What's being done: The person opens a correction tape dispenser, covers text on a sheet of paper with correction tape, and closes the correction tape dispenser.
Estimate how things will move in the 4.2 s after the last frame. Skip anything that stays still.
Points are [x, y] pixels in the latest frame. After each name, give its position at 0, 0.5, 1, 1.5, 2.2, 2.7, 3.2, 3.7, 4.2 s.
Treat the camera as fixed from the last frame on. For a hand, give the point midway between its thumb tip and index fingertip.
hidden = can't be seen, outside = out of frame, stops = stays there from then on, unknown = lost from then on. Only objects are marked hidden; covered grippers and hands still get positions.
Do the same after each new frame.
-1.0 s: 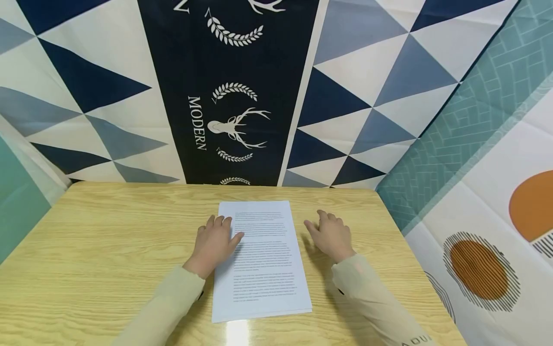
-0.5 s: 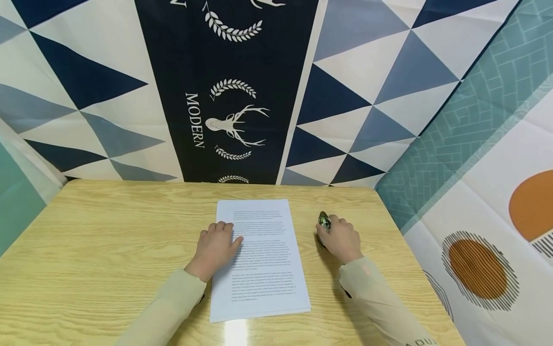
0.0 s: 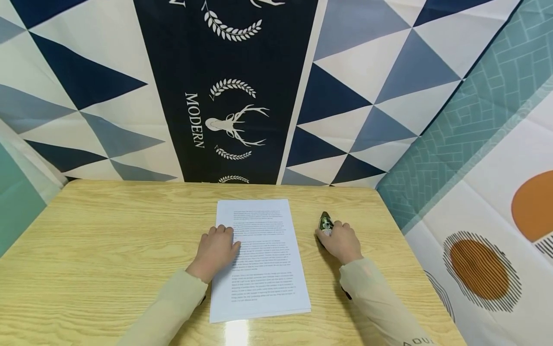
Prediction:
black and green correction tape dispenser: [326, 224] [327, 224] [325, 224] [315, 223] [290, 225] [273, 230] [264, 234] [263, 236] [265, 229]
small dark triangular cap: [325, 214] [326, 215] [321, 214] [309, 210] [278, 211] [259, 217] [246, 223] [243, 228] [240, 224]
left hand: [244, 239] [242, 245] [242, 246] [242, 246] [243, 240] [248, 224] [260, 223] [262, 229] [258, 225]
right hand: [337, 228] [335, 234] [335, 235] [328, 229] [301, 229] [285, 230] [276, 233] [273, 235] [278, 223]

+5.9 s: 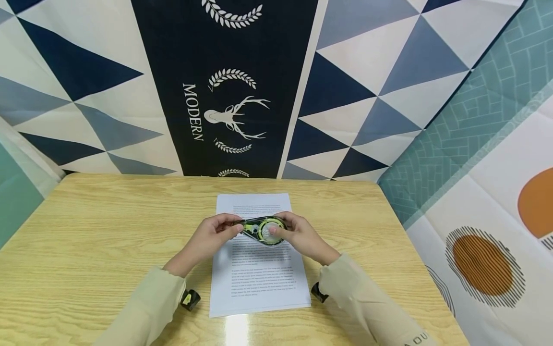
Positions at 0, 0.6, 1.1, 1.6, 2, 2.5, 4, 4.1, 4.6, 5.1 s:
black and green correction tape dispenser: [267, 230] [268, 232] [271, 232] [274, 233] [275, 233] [277, 236] [277, 237] [278, 237] [280, 234] [279, 233]
small dark triangular cap: [238, 224] [231, 223] [211, 225] [174, 232] [164, 238] [162, 244] [155, 246] stops
left hand: [252, 226] [244, 223] [221, 225] [185, 230] [172, 237] [169, 244] [168, 233] [173, 231] [211, 229] [232, 235]
right hand: [277, 224] [280, 226] [284, 227] [287, 228] [288, 229] stops

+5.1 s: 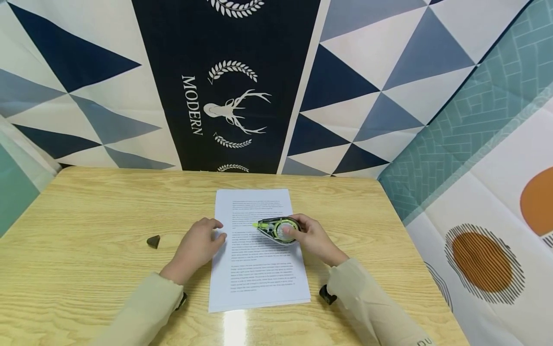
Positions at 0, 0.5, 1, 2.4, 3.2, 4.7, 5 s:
black and green correction tape dispenser: [279, 229] [276, 227] [271, 227] [254, 226] stops
left hand: [232, 231] [237, 236] [236, 241] stops
right hand: [292, 225] [289, 223] [282, 222] [263, 221] [260, 220] [263, 221] [265, 222]

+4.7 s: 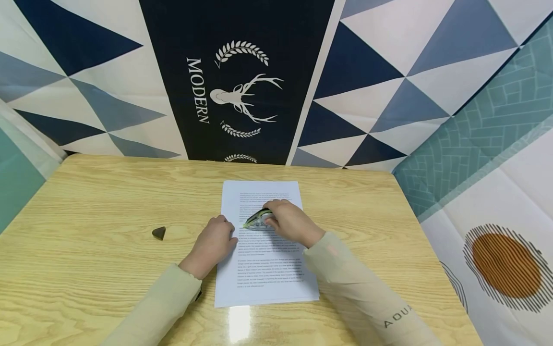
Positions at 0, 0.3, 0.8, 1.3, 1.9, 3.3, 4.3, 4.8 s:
black and green correction tape dispenser: [260, 218] [260, 219] [262, 219] [264, 220] [270, 219] [280, 245] [279, 252] [277, 252]
left hand: [243, 237] [242, 236] [243, 237] [243, 237] [243, 237] [243, 253] stops
right hand: [272, 216] [273, 216] [274, 216] [277, 216] [282, 217] [290, 243] [288, 249] [288, 249]

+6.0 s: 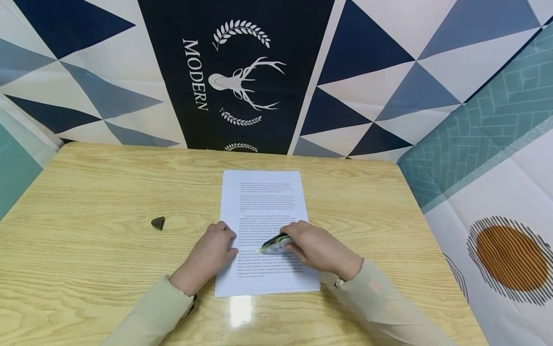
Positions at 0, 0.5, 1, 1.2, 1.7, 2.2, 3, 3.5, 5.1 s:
black and green correction tape dispenser: [278, 244] [283, 245] [283, 244] [284, 244] [286, 243] [289, 242] [294, 237] [297, 232] [303, 232]
left hand: [244, 244] [244, 244] [244, 244] [244, 244] [244, 245] [244, 244] [219, 231] [171, 225] [171, 224]
right hand: [292, 240] [297, 241] [298, 241] [299, 241] [299, 241] [302, 240] [306, 234] [308, 230] [312, 230]

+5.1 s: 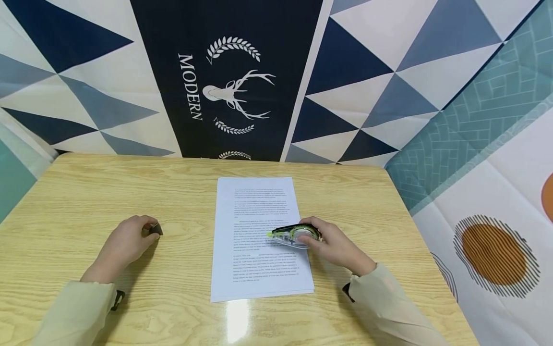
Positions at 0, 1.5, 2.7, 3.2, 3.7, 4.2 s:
black and green correction tape dispenser: [296, 235] [287, 232] [275, 232] stops
small dark triangular cap: [156, 230] [213, 229] [241, 233] stops
left hand: [166, 231] [223, 230] [251, 235] stops
right hand: [305, 232] [297, 228] [285, 228] stops

